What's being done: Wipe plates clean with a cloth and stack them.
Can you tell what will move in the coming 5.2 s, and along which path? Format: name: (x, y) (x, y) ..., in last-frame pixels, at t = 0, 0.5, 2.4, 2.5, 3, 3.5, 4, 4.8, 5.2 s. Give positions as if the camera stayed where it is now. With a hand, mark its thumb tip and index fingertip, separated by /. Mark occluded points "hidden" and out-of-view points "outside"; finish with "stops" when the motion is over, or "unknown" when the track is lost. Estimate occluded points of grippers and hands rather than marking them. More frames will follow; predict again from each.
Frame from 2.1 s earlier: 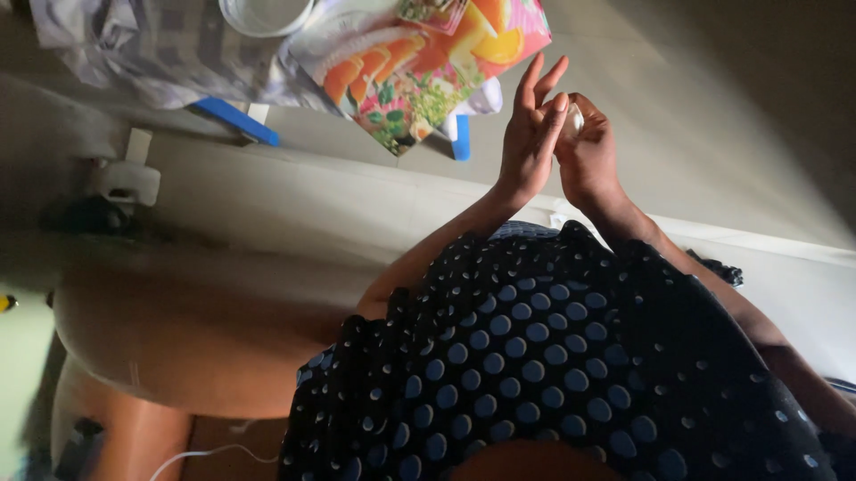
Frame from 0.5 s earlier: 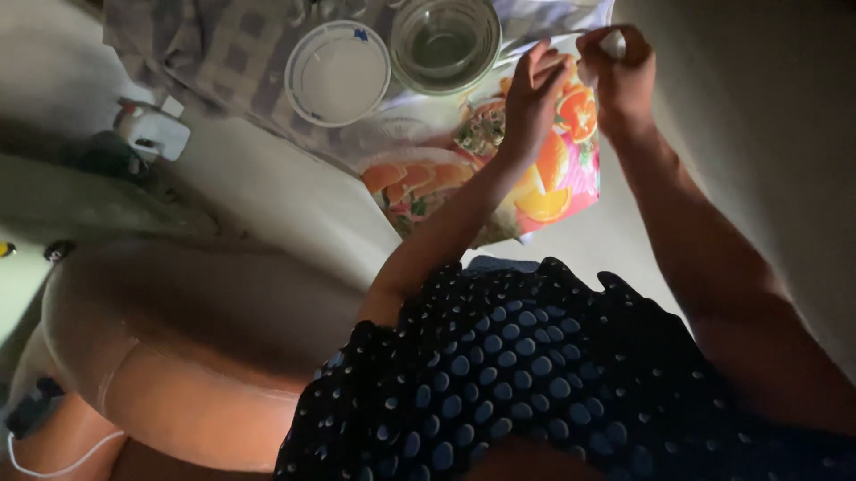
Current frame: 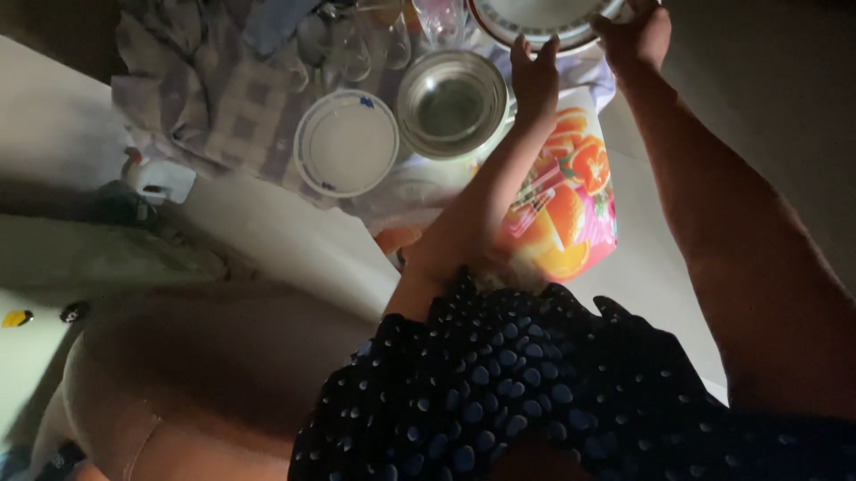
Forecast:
white plate with blue patterned rim: (546, 9) outside (543, 8) (543, 9) (536, 11) (555, 6) (578, 17) (660, 218) (632, 346)
small crumpled white cloth: (625, 13) hidden hidden hidden hidden hidden hidden (733, 314) (705, 440)
left hand: (555, 38)/(522, 32) (549, 32)/(518, 27) (541, 36)/(511, 34) (539, 38)/(512, 38) (538, 43)/(517, 43) (547, 44)/(535, 49) (563, 62)/(555, 74) (600, 271)/(598, 247) (578, 403)/(563, 366)
right hand: (598, 22)/(618, 12) (589, 4)/outside (576, 29)/outside (578, 32)/outside (576, 31)/outside (595, 30)/(627, 6) (627, 53)/(637, 33) (720, 300)/(734, 271) (689, 429)/(691, 387)

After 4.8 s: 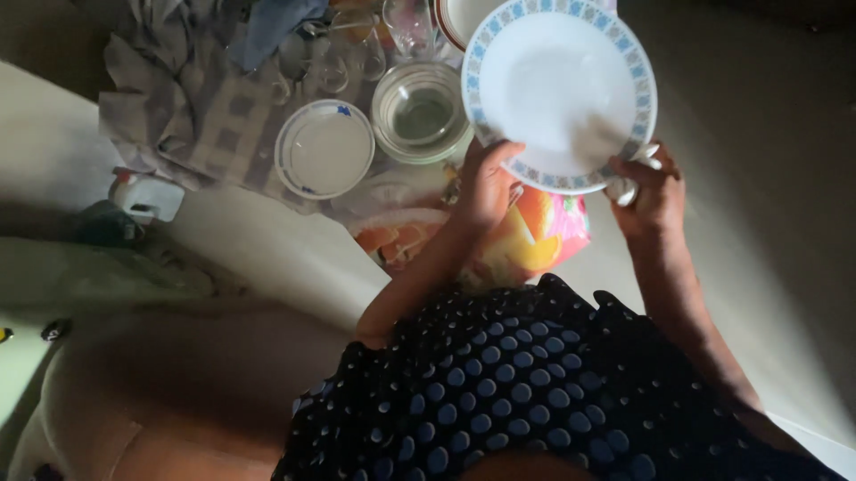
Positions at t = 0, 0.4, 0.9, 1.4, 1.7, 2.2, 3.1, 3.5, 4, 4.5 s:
white plate with blue patterned rim: (559, 94) (543, 194) (505, 231) (530, 258) (588, 284) (666, 298) (737, 309) (744, 345) (747, 334) (726, 313)
small crumpled white cloth: (633, 176) (616, 279) (588, 295) (629, 326) (675, 297) (757, 263) (641, 324) outside (754, 286) (623, 326)
left hand: (517, 143)/(518, 131) (504, 252)/(494, 230) (461, 286)/(460, 270) (477, 302)/(477, 284) (519, 315)/(520, 296) (591, 335)/(602, 311) (625, 328)/(643, 311) (630, 356)/(659, 330) (622, 355)/(655, 328) (612, 338)/(640, 310)
right hand: (620, 164)/(629, 140) (600, 268)/(601, 235) (565, 289)/(574, 258) (633, 323)/(637, 293) (678, 307)/(712, 297) (735, 274)/(754, 261) (655, 358)/(649, 342) (848, 345)/outside (733, 313)/(763, 294) (633, 352)/(625, 340)

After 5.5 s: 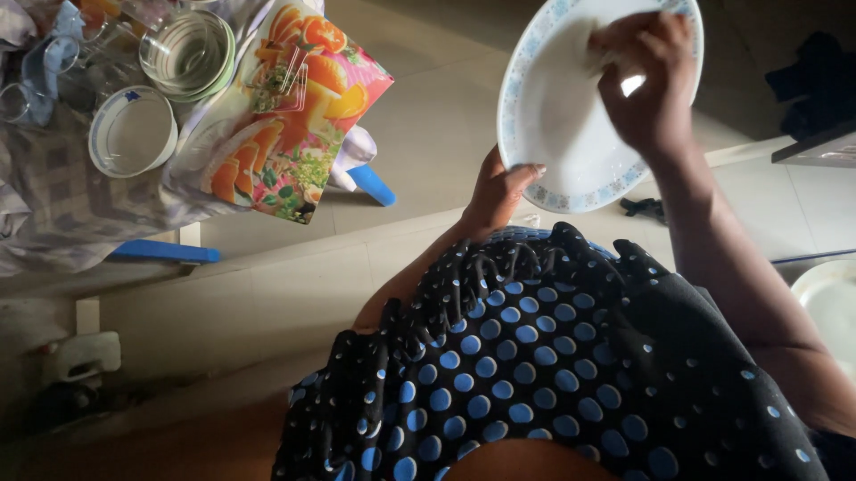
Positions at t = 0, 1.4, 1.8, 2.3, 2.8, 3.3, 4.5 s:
white plate with blue patterned rim: (598, 88) (558, 77) (542, 63) (545, 71) (519, 61) (508, 55) (513, 55)
small crumpled white cloth: (597, 48) (578, 56) (527, 152) (579, 20) (564, 110) (521, 153) (534, 174)
left hand: (537, 168)/(541, 139) (510, 159)/(510, 134) (502, 150)/(499, 135) (510, 157)/(511, 148) (489, 150)/(489, 141) (478, 143)/(480, 136) (479, 142)/(468, 128)
right hand: (622, 67)/(606, 52) (603, 68)/(586, 72) (556, 161)/(544, 151) (609, 27)/(591, 40) (566, 121)/(556, 106) (534, 167)/(536, 143) (541, 188)/(537, 168)

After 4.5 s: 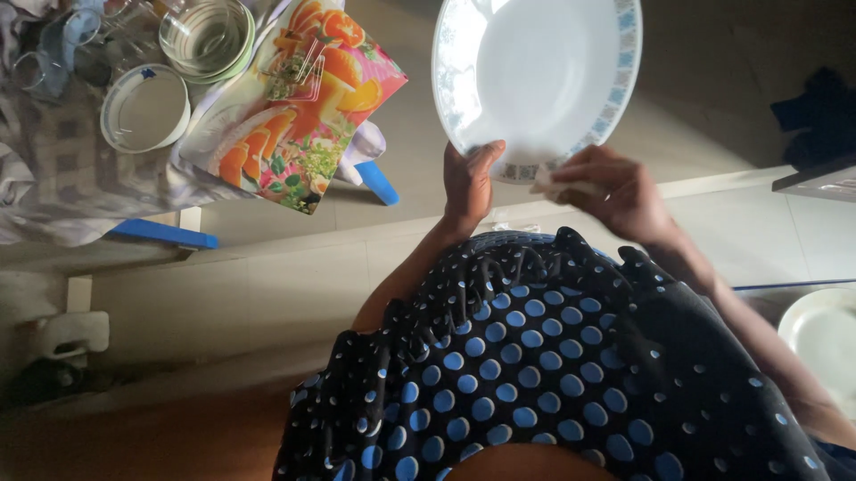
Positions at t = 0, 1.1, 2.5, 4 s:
white plate with blue patterned rim: (536, 61) (549, 61) (520, 52) (598, 76)
small crumpled white cloth: (551, 182) (491, 170) (535, 182) (589, 150)
left hand: (496, 146)/(486, 132) (457, 143)/(480, 118) (432, 119)/(461, 107) (511, 152)/(503, 131)
right hand: (556, 196)/(554, 176) (514, 172)/(487, 162) (545, 175)/(531, 177) (595, 166)/(601, 155)

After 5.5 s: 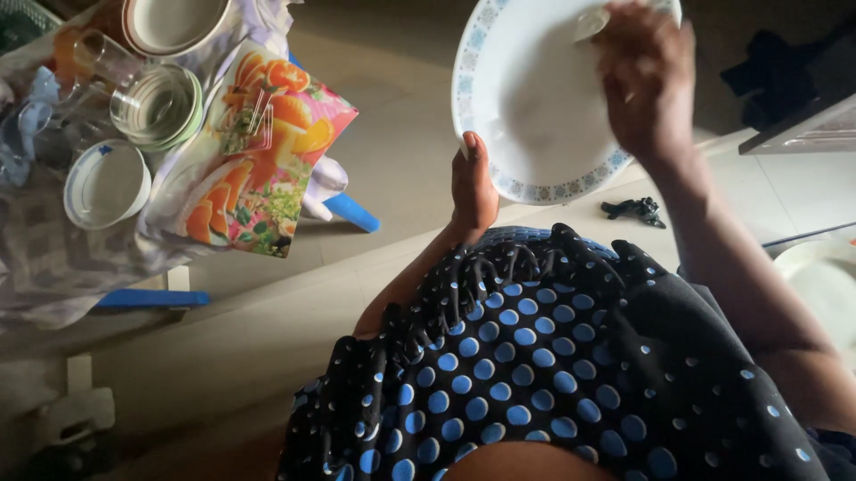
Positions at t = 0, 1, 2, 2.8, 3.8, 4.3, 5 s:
white plate with blue patterned rim: (564, 80) (570, 86) (540, 94) (548, 85) (518, 62) (536, 80) (552, 87)
small crumpled white cloth: (593, 25) (631, 127) (535, 124) (558, 4) (508, 156) (627, 78) (625, 72)
left hand: (469, 133)/(485, 161) (458, 129)/(490, 114) (529, 143)/(532, 133) (519, 168)/(528, 143) (491, 142)/(487, 119) (465, 148)/(469, 119) (495, 169)/(497, 150)
right hand: (620, 62)/(603, 46) (637, 142)/(616, 116) (544, 182)/(539, 130) (567, 35)/outside (549, 189)/(513, 157) (642, 93)/(634, 77) (625, 101)/(629, 54)

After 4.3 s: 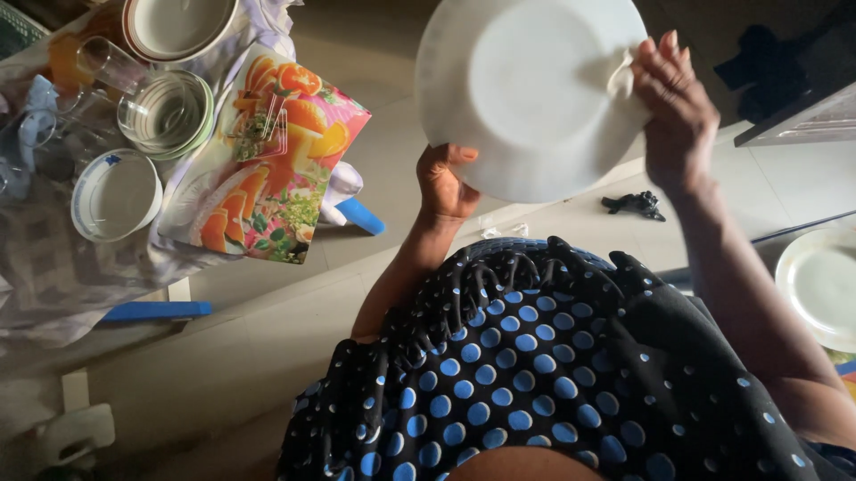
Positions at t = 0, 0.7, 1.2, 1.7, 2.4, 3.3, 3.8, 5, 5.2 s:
white plate with blue patterned rim: (532, 83) (547, 89) (550, 99) (544, 85) (557, 102) (560, 111) (578, 119) (595, 81) (592, 76)
small crumpled white cloth: (623, 77) (621, 72) (547, 115) (467, 162) hidden (644, 145) hidden (712, 74) (665, 125)
left hand: (463, 153)/(466, 123) (494, 173)/(494, 153) (510, 182)/(514, 156) (503, 168)/(502, 126) (514, 183)/(523, 163) (494, 172)/(499, 137) (498, 186)/(509, 158) (524, 151)/(528, 122) (532, 142)/(533, 108)
right hand: (639, 92)/(630, 77) (622, 100)/(624, 54) (580, 19)/(570, 7) (497, 189)/(453, 140) (599, 77)/(584, 39) (668, 158)/(652, 133) (647, 57)/(625, 34) (705, 121)/(703, 92) (662, 167)/(657, 138)

